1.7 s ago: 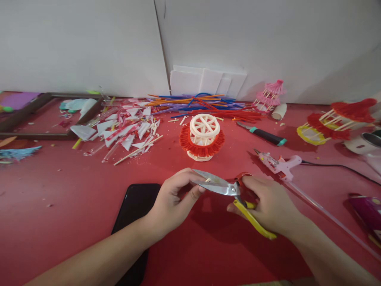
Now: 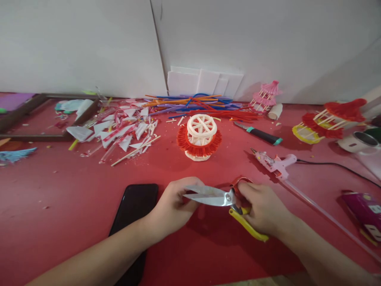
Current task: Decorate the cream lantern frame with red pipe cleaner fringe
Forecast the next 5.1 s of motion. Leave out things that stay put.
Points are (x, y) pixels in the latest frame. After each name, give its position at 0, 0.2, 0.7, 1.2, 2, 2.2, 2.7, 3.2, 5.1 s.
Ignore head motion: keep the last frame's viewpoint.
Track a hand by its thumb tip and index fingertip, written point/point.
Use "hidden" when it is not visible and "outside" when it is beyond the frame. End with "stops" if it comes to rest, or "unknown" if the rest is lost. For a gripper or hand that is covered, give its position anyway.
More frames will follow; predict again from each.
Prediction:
scissors with yellow and red handles: (229, 199) (230, 192) (230, 189) (229, 191) (231, 193) (232, 192) (243, 169) (256, 121) (224, 124)
short wooden stick: (207, 188) (205, 186) (202, 181) (206, 186) (205, 189) (205, 189) (195, 177) (201, 178) (169, 147)
cream lantern frame with red fringe: (199, 137) (199, 137) (199, 137) (199, 137) (199, 137) (199, 137) (199, 137) (199, 137) (210, 169)
pink hot glue gun: (276, 164) (276, 164) (276, 164) (276, 164) (276, 164) (276, 164) (276, 164) (276, 164) (286, 86)
left hand: (205, 197)/(210, 203) (206, 190)/(210, 194) (199, 182)/(204, 189) (191, 189)/(204, 194) (198, 188)/(205, 197) (201, 188)/(204, 201) (198, 174)/(199, 172) (208, 187)/(204, 176) (198, 175)/(174, 157)
right hand: (235, 201)/(244, 206) (232, 196)/(244, 199) (231, 193)/(244, 195) (231, 194)/(245, 197) (231, 195)/(246, 200) (231, 194)/(249, 203) (230, 181)/(248, 185) (257, 133)/(265, 134) (269, 109)/(260, 111)

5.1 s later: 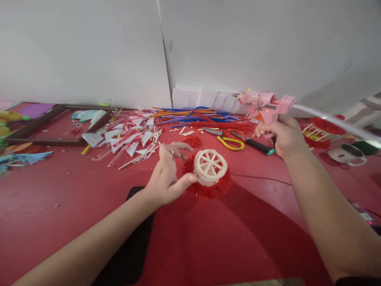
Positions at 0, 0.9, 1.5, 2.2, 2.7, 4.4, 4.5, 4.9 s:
pink hot glue gun: (268, 105) (251, 131) (249, 141) (248, 141) (248, 141) hidden (252, 132) (239, 161)
left hand: (196, 176)/(176, 161) (174, 147)/(179, 154) (178, 148)/(179, 157) (178, 149)/(180, 158) (180, 148)/(180, 158) (180, 148)/(181, 157) (181, 148)/(180, 156) (176, 143)/(172, 148)
right hand: (259, 122)/(251, 123) (250, 145)/(252, 143) (254, 151)/(259, 151) stops

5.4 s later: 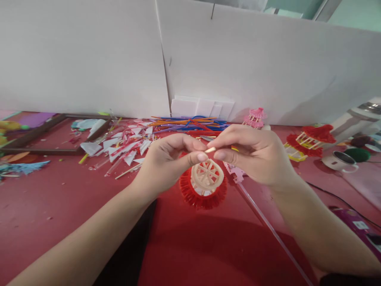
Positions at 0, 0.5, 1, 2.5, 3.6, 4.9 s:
short wooden stick: (210, 150) (213, 160) (208, 168) stops
left hand: (215, 154)/(203, 154) (209, 216)/(193, 154) (205, 205)/(189, 162) (209, 199)/(200, 164) (208, 200)/(198, 162) (207, 199)/(195, 162)
right hand: (213, 154)/(209, 151) (218, 157)/(216, 151) (214, 165)/(211, 169) (214, 166)/(211, 170) (212, 170)/(211, 173) (215, 167)/(207, 169)

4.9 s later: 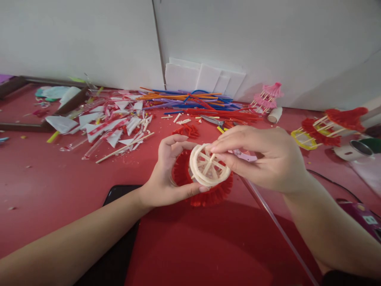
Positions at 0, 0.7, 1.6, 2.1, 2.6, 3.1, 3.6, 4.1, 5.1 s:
left hand: (207, 192)/(194, 147) (208, 192)/(200, 150) (209, 192)/(198, 149) (207, 191)/(195, 148) (207, 192)/(192, 148) (208, 192)/(194, 146) (209, 192)/(199, 148) (208, 194)/(204, 151) (208, 193)/(204, 153)
right hand: (221, 156)/(211, 158) (218, 157)/(213, 163) (223, 154)/(211, 159) (219, 156)/(213, 164) (219, 156)/(218, 164) stops

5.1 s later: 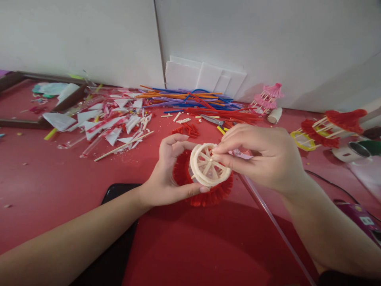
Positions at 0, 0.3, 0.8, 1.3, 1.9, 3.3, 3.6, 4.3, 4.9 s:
cream lantern frame with red fringe: (206, 172) (206, 172) (206, 172) (206, 172) (206, 172) (206, 174) (204, 174) (205, 172) (198, 166)
pink hot glue gun: (241, 154) (241, 154) (241, 154) (241, 154) (241, 154) (241, 154) (246, 157) (253, 160) (280, 169)
left hand: (208, 193)/(204, 152) (208, 193)/(206, 153) (207, 193)/(193, 144) (208, 190)/(203, 151) (207, 191)/(200, 148) (184, 159)/(183, 140) (180, 141)/(187, 140) (169, 129)/(185, 141) (164, 126)/(186, 141)
right hand: (218, 157)/(218, 162) (217, 159)/(218, 166) (222, 152)/(212, 152) (219, 155)/(216, 158) (228, 150)/(218, 157) (253, 147)/(249, 147) unknown

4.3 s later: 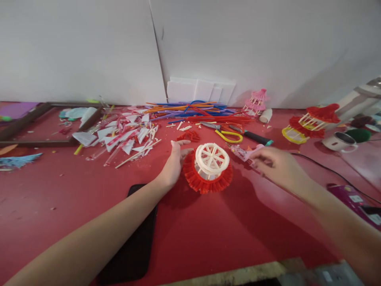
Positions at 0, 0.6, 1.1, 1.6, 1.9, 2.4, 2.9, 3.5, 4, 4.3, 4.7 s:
short wooden stick: (213, 153) (213, 153) (237, 37) (207, 98) (208, 146) stops
cream lantern frame with red fringe: (208, 167) (202, 163) (222, 92) (204, 132) (198, 154) (202, 158) stops
pink hot glue gun: (246, 153) (258, 152) stops
left hand: (176, 135)/(189, 144) (172, 133)/(190, 144) (161, 130)/(181, 140) (146, 136)/(177, 131) (159, 139)/(185, 136) (173, 130)/(184, 131) (208, 178)/(196, 140) (182, 154)/(181, 144) (176, 146)/(181, 147) (180, 153)/(186, 155) (180, 139)/(181, 141)
right hand: (255, 159)/(247, 159) (217, 178)/(211, 180) (231, 115)/(230, 120) (217, 139)/(212, 141) (213, 161)/(207, 164) (228, 162)/(222, 163) (210, 172)/(206, 148) (228, 157)/(222, 141) (227, 150)/(228, 161) (225, 149)/(220, 154) (226, 151)/(219, 155)

